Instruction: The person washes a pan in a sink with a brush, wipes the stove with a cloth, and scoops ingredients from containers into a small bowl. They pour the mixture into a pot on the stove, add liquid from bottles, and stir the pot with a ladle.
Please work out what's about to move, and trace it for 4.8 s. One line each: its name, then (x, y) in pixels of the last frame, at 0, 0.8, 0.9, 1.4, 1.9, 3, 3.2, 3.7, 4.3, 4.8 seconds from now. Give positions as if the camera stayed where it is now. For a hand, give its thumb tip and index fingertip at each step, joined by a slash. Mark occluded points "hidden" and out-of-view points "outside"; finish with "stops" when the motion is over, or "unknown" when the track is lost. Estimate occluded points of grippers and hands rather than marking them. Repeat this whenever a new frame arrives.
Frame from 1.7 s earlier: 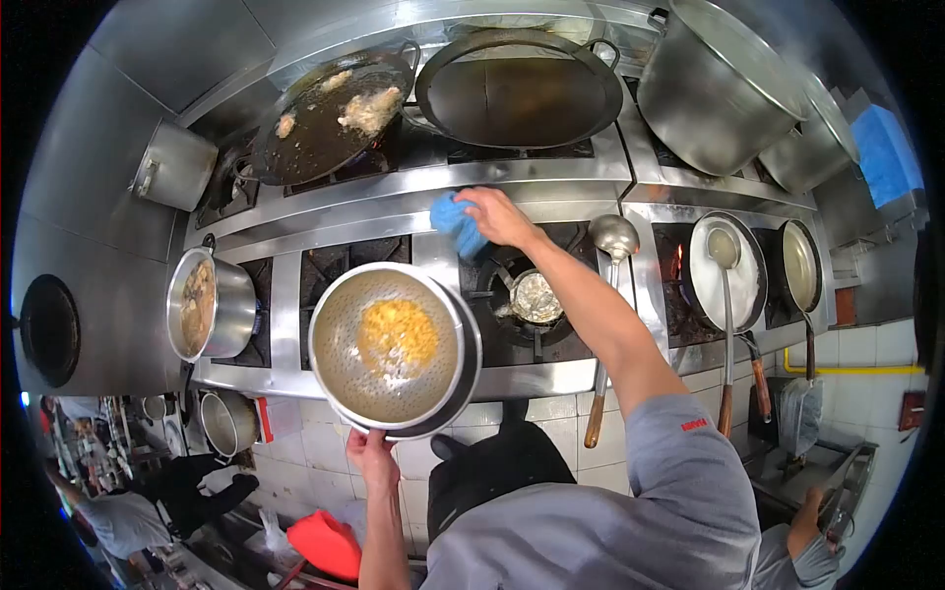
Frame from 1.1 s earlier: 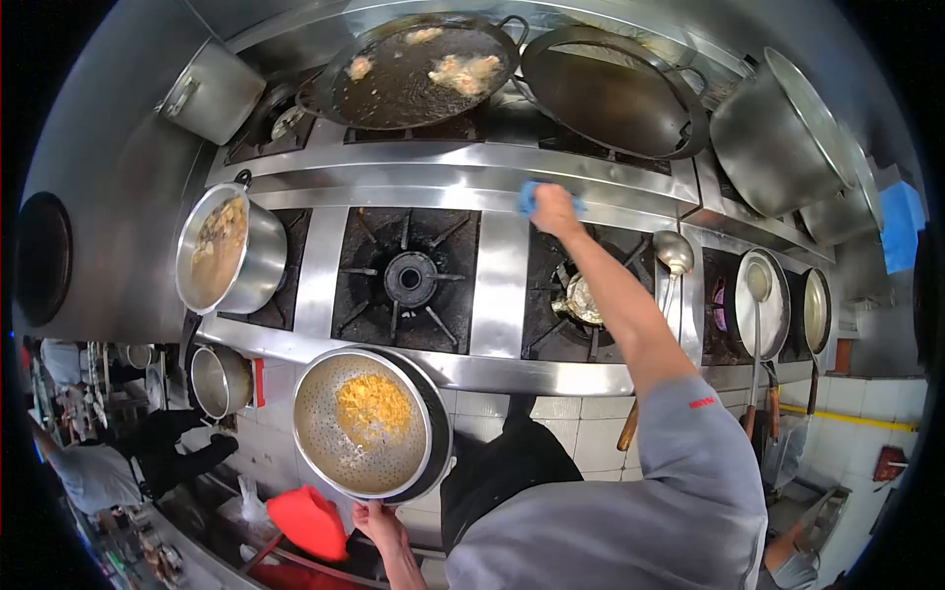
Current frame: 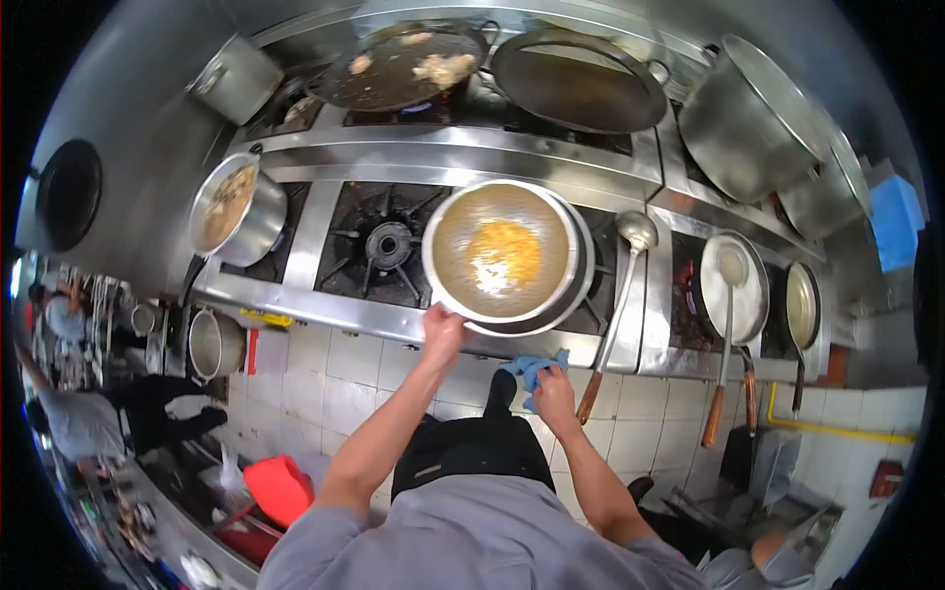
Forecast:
steel colander of corn nested in a pan: (502, 254) (573, 250) stops
blue wiping cloth: (533, 372) (491, 391) (484, 389) (522, 326) stops
long steel ladle with wooden handle: (617, 307) (617, 307) (617, 307) (611, 341) (624, 332) (473, 71) (475, 74) (485, 85) (478, 96) (473, 73)
left hand: (465, 305)/(464, 300) (394, 373)/(385, 363) (364, 408)/(355, 401) (311, 449)/(304, 440) (300, 447)/(293, 441) (332, 452)/(326, 449) (316, 447)/(312, 445) (288, 413)/(284, 408) (289, 425)/(289, 421) (283, 425)/(282, 422)
right hand: (542, 386)/(538, 374) (504, 377)/(504, 364) (510, 367)/(509, 358) (567, 369)/(587, 368) (596, 376)/(608, 369) (450, 80)/(472, 77) (439, 94)/(464, 96) (425, 113)/(459, 109) (411, 126)/(444, 124) (404, 119)/(432, 120)

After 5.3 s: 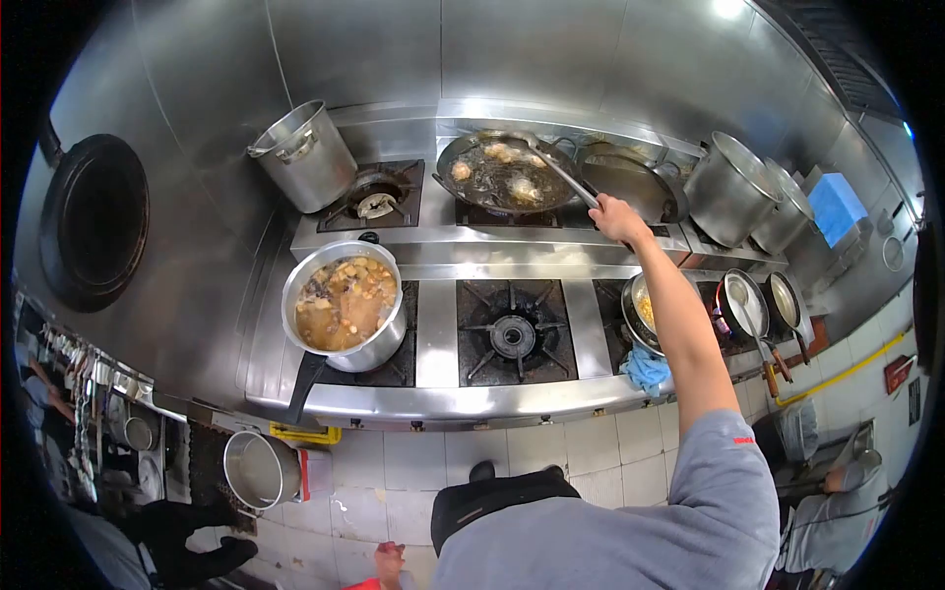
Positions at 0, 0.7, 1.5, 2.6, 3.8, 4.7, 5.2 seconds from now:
long steel ladle with wooden handle: (571, 181) (574, 221) (702, 334) hidden hidden hidden hidden
left hand: (396, 543)/(393, 541) (397, 512)/(391, 510) (499, 576)/(476, 576) unknown
right hand: (593, 210)/(601, 208) (610, 273)/(614, 267) (706, 378)/(710, 361) outside unknown

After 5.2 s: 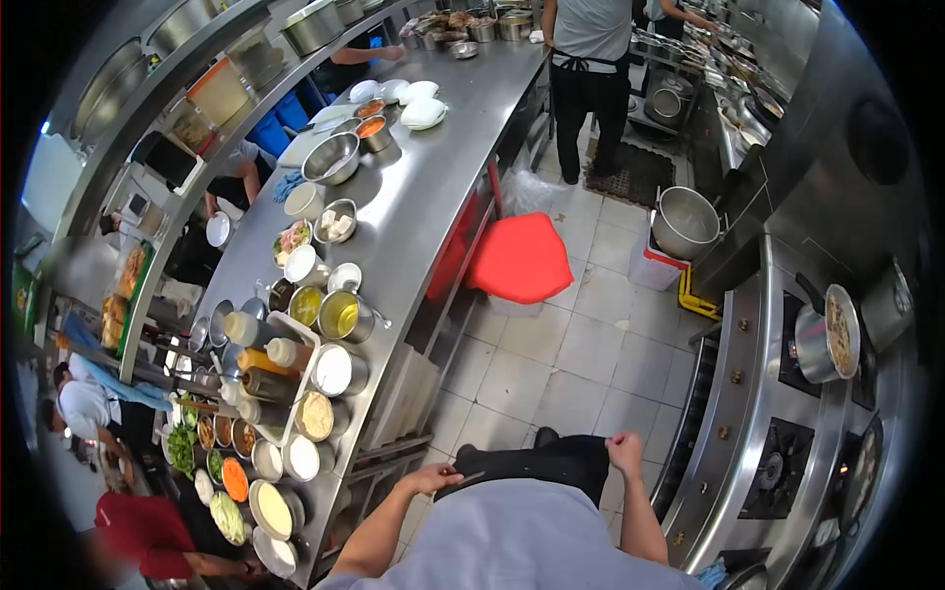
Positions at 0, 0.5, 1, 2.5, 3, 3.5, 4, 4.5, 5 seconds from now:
long blue hand towel: (125, 386) (125, 386) (125, 386) (125, 386) (112, 369) (121, 381) stops
left hand: (463, 476)/(454, 470) (446, 520)/(437, 517) (407, 575)/(415, 573) (274, 493)/(276, 480) (150, 382)/(147, 382) (284, 502)/(283, 497) (367, 497)/(367, 493) (366, 481)/(369, 481) (207, 327)/(209, 330)
right hand: (607, 441)/(615, 441) (599, 563)/outside outside (370, 447)/(360, 433) (369, 447)/(359, 431) (307, 396)/(304, 388) (329, 374)/(328, 367) (347, 380)/(340, 368) (333, 371)/(330, 364)

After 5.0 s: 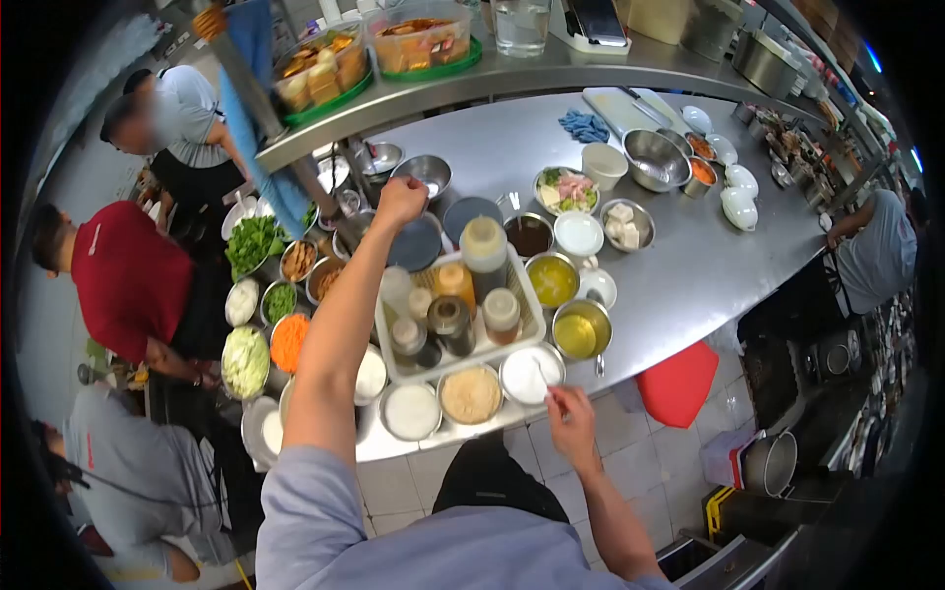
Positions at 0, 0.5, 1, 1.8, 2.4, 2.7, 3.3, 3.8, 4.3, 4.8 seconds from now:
small steel mixing bowl: (422, 177) (411, 196) (464, 169) (778, 427) (725, 438) (546, 464) (477, 458) (480, 436) (479, 457) (473, 449)
small metal seasoning spoon: (543, 378) (546, 370) (550, 368) hidden hidden hidden (579, 370) (556, 416) (574, 378) (532, 447)
left hand: (426, 187)/(423, 190) (396, 163)/(388, 166) (431, 164)/(426, 164) (769, 417)/(776, 412) (713, 442)/(716, 436) (523, 495)/(517, 496) (475, 500)/(471, 508) (473, 480)/(470, 490) (472, 499)/(471, 509) (465, 493)/(464, 503)
right hand: (550, 396)/(552, 386) (552, 391)/(553, 381) (553, 381)/(555, 367) (592, 476)/(591, 446) (603, 490)/(603, 468) (595, 435)/(593, 417) (596, 362)/(582, 361) (581, 421)/(569, 413) (586, 370)/(574, 369) (565, 442)/(553, 433)

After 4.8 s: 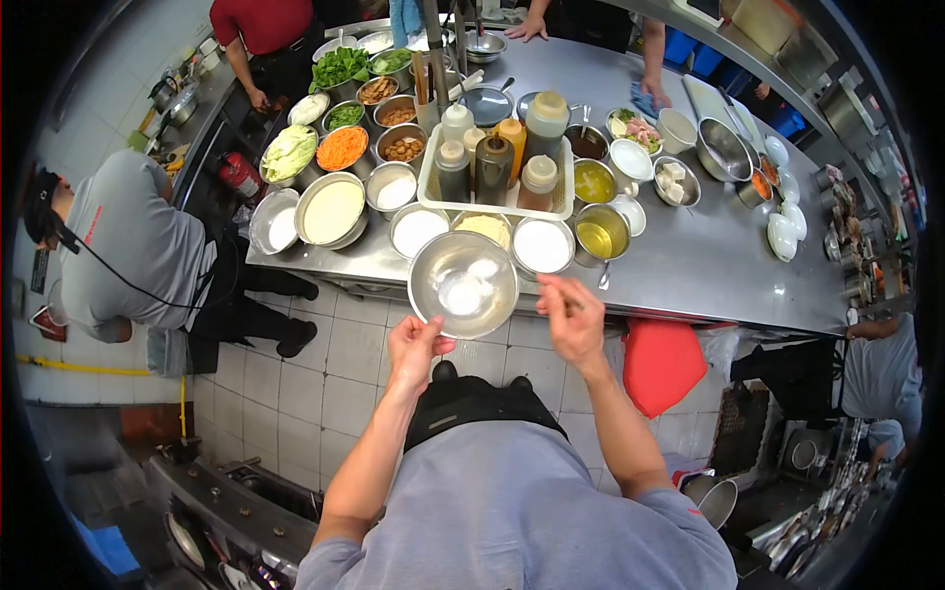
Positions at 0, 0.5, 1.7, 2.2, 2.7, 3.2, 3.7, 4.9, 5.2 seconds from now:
small steel mixing bowl: (462, 285) (404, 300) (410, 268) (407, 270) (403, 272) (407, 267) (400, 271) (356, 291) (358, 284)
small metal seasoning spoon: (524, 274) (507, 247) (492, 229) (518, 231) (500, 234) (479, 224) (505, 233) (427, 221) (438, 219)
left hand: (437, 314)/(431, 325) (385, 330)/(380, 341) (393, 299)/(389, 312) (390, 301)/(387, 313) (387, 303)/(383, 314) (390, 300)/(385, 312) (384, 303)/(382, 315) (347, 325)/(346, 335) (348, 317)/(348, 328)
right hand: (556, 281)/(549, 272) (519, 244)/(514, 241) (506, 243)/(501, 233) (534, 233)/(524, 232) (509, 239)/(504, 236) (521, 230)/(511, 227) (522, 229)/(515, 229) (448, 220)/(444, 218) (466, 212)/(458, 213)

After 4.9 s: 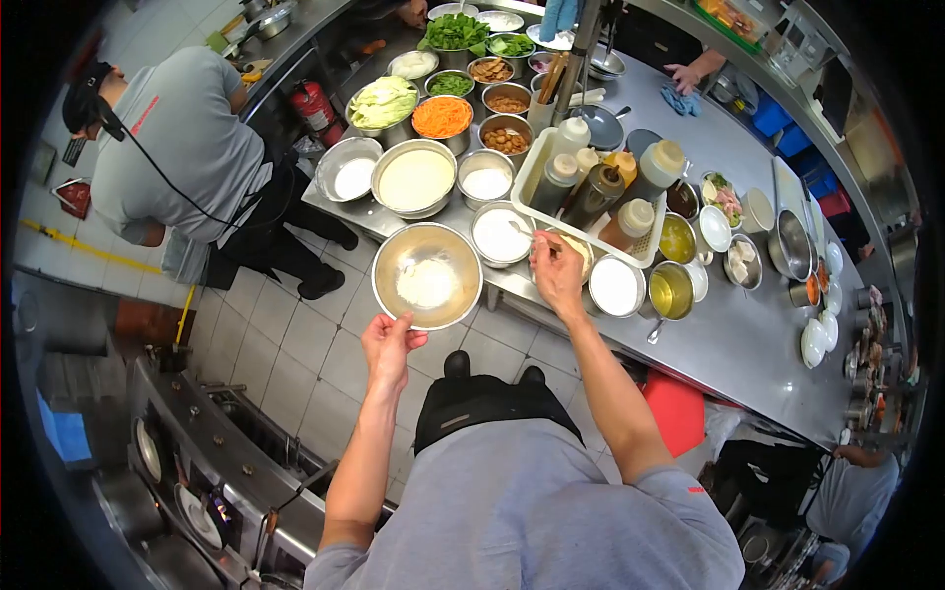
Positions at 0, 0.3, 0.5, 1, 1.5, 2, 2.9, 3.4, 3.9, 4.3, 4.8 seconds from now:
small steel mixing bowl: (427, 276) (430, 269) (435, 262) (430, 264) (435, 263) (434, 262) (436, 256) (433, 246) (625, 341) (664, 469) outside
small metal seasoning spoon: (534, 236) (544, 236) (522, 229) (537, 237) (530, 240) (503, 239) (504, 238) (542, 254) (567, 289) hidden hidden
left hand: (407, 308)/(403, 318) (410, 300)/(406, 310) (413, 291)/(409, 303) (409, 294)/(405, 304) (414, 293)/(409, 303) (414, 293)/(408, 303) (416, 286)/(410, 295) (399, 272)/(392, 279) (582, 348)/(579, 342) (641, 469)/(644, 460) (650, 583)/(654, 580)
right hand: (544, 235)/(538, 231) (562, 232)/(552, 230) (554, 234)/(543, 228) (557, 236)/(546, 233) (539, 240)/(534, 236) (546, 242)/(535, 236) (547, 244)/(536, 237) (525, 264)/(541, 243) (584, 468)/(593, 460) (550, 545)/(557, 542) (449, 568)/(449, 569)

